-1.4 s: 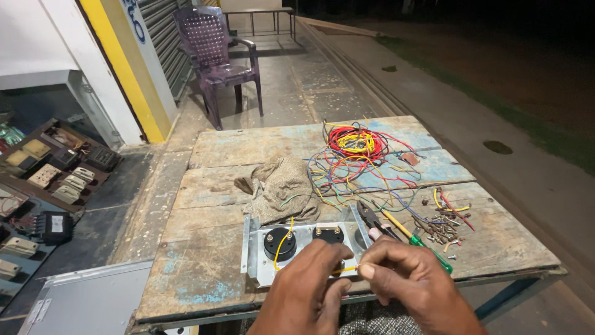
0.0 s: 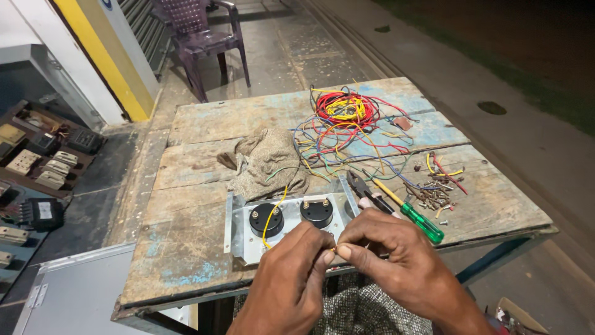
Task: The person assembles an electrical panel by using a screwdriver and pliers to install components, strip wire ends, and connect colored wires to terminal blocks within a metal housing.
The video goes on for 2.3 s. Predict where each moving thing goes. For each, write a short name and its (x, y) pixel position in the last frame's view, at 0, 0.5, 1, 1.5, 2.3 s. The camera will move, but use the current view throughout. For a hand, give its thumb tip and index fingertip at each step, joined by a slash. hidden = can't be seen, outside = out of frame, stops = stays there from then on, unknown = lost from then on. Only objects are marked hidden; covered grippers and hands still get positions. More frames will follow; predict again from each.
left hand: (328, 251)/(329, 247) (323, 254)/(319, 257) (319, 251)/(319, 252) (314, 251)/(318, 250) (317, 245)/(321, 241)
right hand: (343, 251)/(343, 251) (346, 250)/(343, 247) (371, 241)/(385, 218) (374, 225)/(396, 211) (404, 207)/(408, 197)

